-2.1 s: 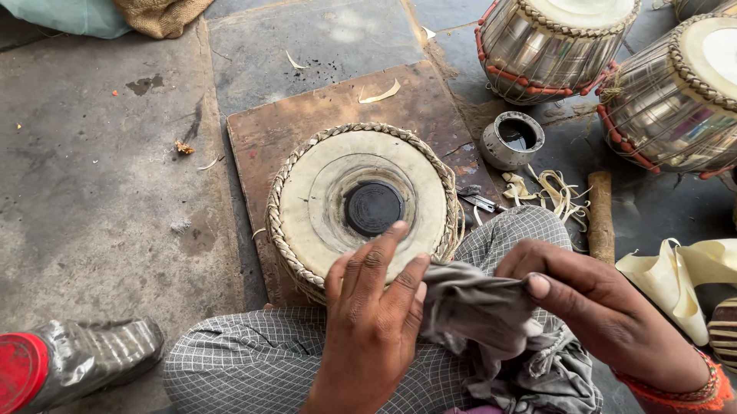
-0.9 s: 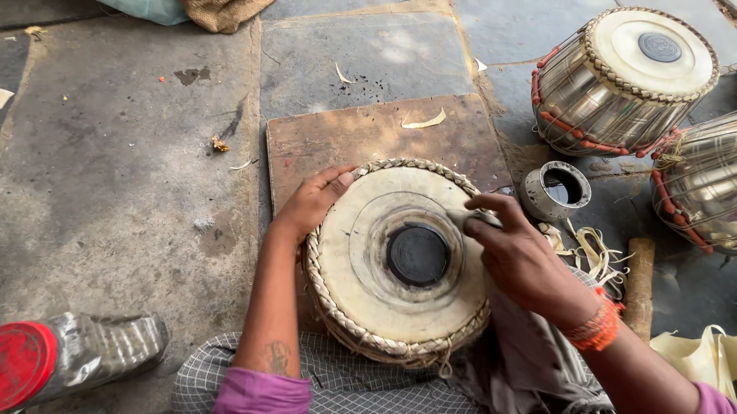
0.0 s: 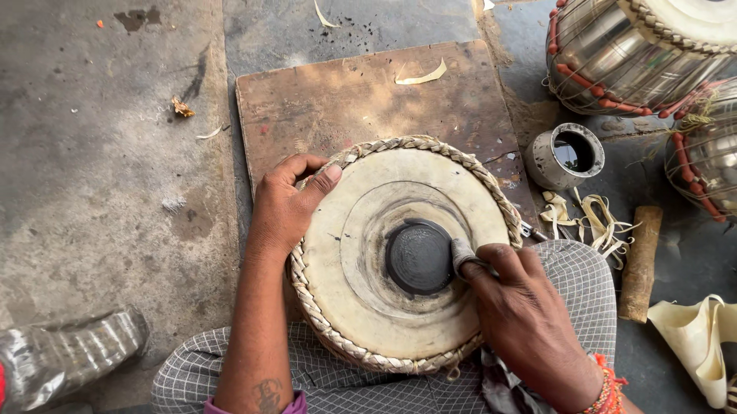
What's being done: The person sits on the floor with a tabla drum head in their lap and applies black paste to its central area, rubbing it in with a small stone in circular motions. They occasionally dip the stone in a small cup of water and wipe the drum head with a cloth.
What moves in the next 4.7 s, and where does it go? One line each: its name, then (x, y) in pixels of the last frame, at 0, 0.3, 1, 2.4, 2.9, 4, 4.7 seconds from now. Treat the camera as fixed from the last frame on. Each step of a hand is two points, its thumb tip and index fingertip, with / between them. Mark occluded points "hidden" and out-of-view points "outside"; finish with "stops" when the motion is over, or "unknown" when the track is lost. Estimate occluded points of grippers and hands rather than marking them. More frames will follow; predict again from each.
tabla drum with braided rim and black centre: (403, 253) (399, 234) (432, 265) (407, 253) (402, 246) (408, 248) (408, 248)
grey cloth: (501, 380) (518, 382) (576, 406) (532, 301) (530, 320) (567, 362) (560, 374)
left hand: (338, 172)/(328, 168) (323, 167)/(309, 166) (524, 366)/(495, 351) (359, 176)/(360, 146) (360, 188)/(359, 154) (469, 283)/(451, 233) (497, 306)/(488, 306)
right hand: (481, 297)/(462, 264) (475, 316)/(453, 283) (598, 356)/(567, 340) (482, 217)/(448, 190) (490, 247)/(452, 215) (601, 323)/(547, 315) (667, 359)/(587, 322)

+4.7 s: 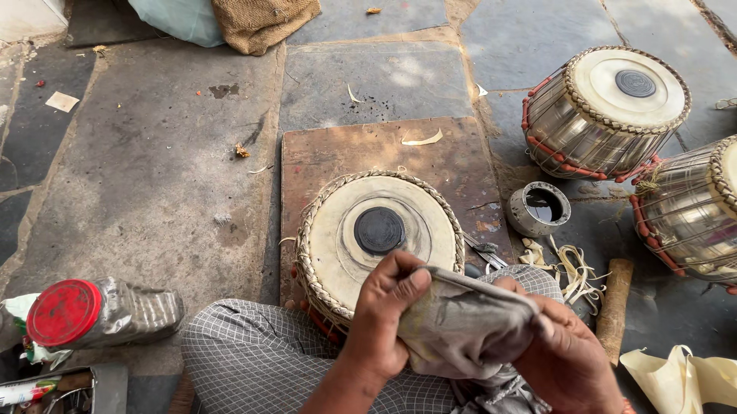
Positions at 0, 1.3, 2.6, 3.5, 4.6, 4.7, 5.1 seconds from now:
tabla drum with braided rim and black centre: (381, 244) (396, 262) (399, 252) (383, 237) (391, 249) (392, 251) (390, 256)
grey cloth: (466, 334) (471, 313) (474, 306) (451, 334) (454, 347) (479, 341) (468, 327)
left hand: (423, 277)/(419, 280) (354, 205)/(357, 193) (335, 235)/(319, 208) (401, 266)/(403, 280) (327, 217)/(312, 208) (336, 204)/(321, 188) (346, 202)/(346, 184)
right hand: (542, 329)/(498, 308) (430, 237)/(405, 218) (497, 286)/(475, 271) (495, 381)/(492, 301) (445, 256)/(437, 235) (455, 242)/(443, 219) (424, 246)/(397, 228)

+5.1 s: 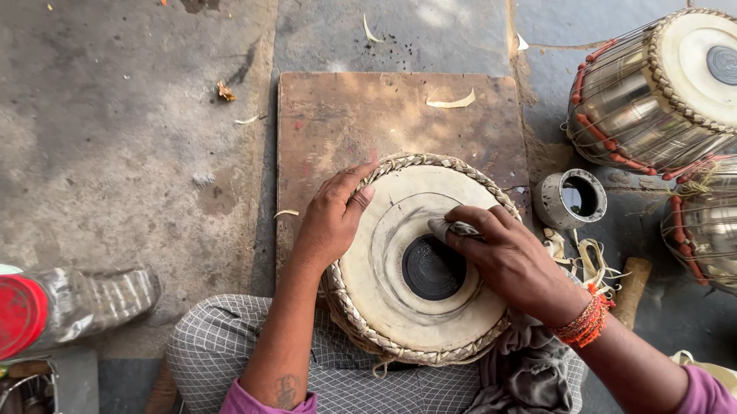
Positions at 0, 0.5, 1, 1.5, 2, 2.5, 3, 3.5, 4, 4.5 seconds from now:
tabla drum with braided rim and black centre: (421, 259) (426, 261) (426, 262) (419, 250) (428, 248) (428, 248) (423, 242) (415, 255) (417, 262) (419, 253)
grey cloth: (524, 368) (518, 380) (498, 399) (540, 363) (563, 399) (510, 406) (446, 362) (519, 347) (501, 356) (536, 322)
left hand: (372, 188)/(372, 162) (371, 195)/(373, 171) (366, 193)/(370, 170) (352, 186)/(352, 166) (549, 394)/(527, 354) (489, 318)/(474, 337) (355, 170)/(344, 145) (353, 189)/(352, 160) (353, 207)/(351, 180) (342, 263)/(315, 239)
right hand: (470, 256)/(439, 231) (497, 292)/(462, 261) (493, 313)/(470, 282) (459, 331)/(444, 301) (642, 344)/(588, 333) outside/(560, 407) (456, 292)/(466, 271) (478, 220)/(457, 185) (487, 278)/(468, 253) (590, 279)/(551, 259)

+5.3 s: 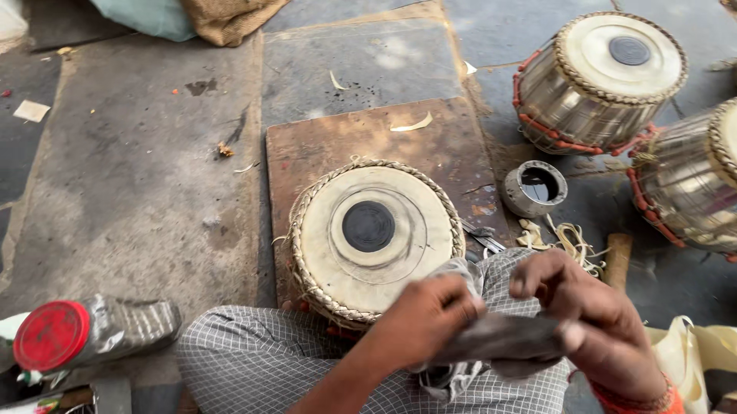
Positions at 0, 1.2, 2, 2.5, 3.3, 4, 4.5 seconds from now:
tabla drum with braided rim and black centre: (378, 241) (389, 259) (385, 253) (390, 257) (382, 251) (364, 258) (361, 264)
grey cloth: (484, 334) (481, 253) (479, 309) (477, 269) (503, 299) (494, 318) (494, 318)
left hand: (484, 310)/(470, 314) (336, 212)/(338, 195) (332, 201)/(334, 185) (334, 207)/(334, 191) (330, 192)/(335, 175) (323, 196)/(321, 177) (312, 212)/(311, 192)
right hand: (567, 342)/(558, 334) (419, 257)/(391, 233) (405, 246)/(401, 227) (363, 250)/(351, 238) (539, 363)/(548, 363) (473, 231)/(464, 208) (518, 203)/(514, 200)

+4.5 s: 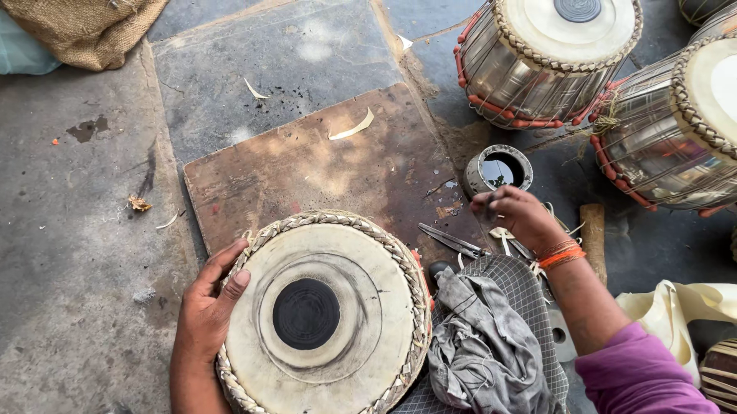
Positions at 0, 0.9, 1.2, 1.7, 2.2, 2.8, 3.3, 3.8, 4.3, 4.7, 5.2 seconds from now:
tabla drum with braided rim and black centre: (322, 316) (326, 316) (327, 314) (329, 314) (329, 313) (329, 315) (327, 315) (324, 318) (325, 312) (332, 302) (345, 310)
small thin dark scraping tool: (488, 207) (501, 172) (500, 170) (502, 168) (515, 160) (497, 171) (512, 162) (518, 179) (546, 240) (511, 194) (332, 260)
left hand: (250, 271)/(244, 242) (254, 283)/(248, 254) (254, 279)/(249, 251) (256, 280)/(251, 253) (258, 275)/(253, 247) (258, 278)/(253, 249) (259, 272)/(254, 242) (255, 261)/(250, 230) (252, 254)/(247, 222) (243, 249)/(241, 226) (289, 230)/(292, 205)
right hand: (482, 197)/(477, 195) (490, 161)/(498, 165) (487, 166)/(492, 162) (491, 163)/(494, 157) (502, 145)/(514, 155) (490, 171)/(483, 163) (497, 146)/(507, 149) (500, 169)/(503, 162) (526, 232)/(530, 221) (514, 208)/(511, 188) (343, 266)/(332, 252)

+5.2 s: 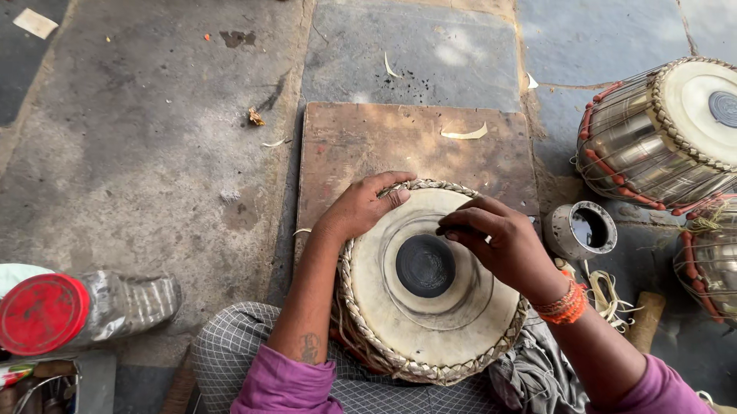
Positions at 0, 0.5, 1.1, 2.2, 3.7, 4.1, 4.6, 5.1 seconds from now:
small thin dark scraping tool: (444, 231) (434, 238) (439, 238) (422, 238) (474, 258) (447, 258) (484, 283) (456, 260)
left hand: (420, 189)/(421, 171) (418, 200)/(418, 179) (419, 197)/(419, 176) (421, 197)/(418, 173) (414, 207)/(410, 178) (419, 211)/(418, 178) (407, 208)/(403, 180) (416, 209)/(416, 178)
right hand: (452, 240)/(448, 224) (442, 245)/(433, 231) (447, 250)/(440, 235) (433, 245)/(427, 232) (480, 265)/(478, 253) (455, 269)/(448, 254) (485, 290)/(487, 279) (462, 269)/(458, 253)

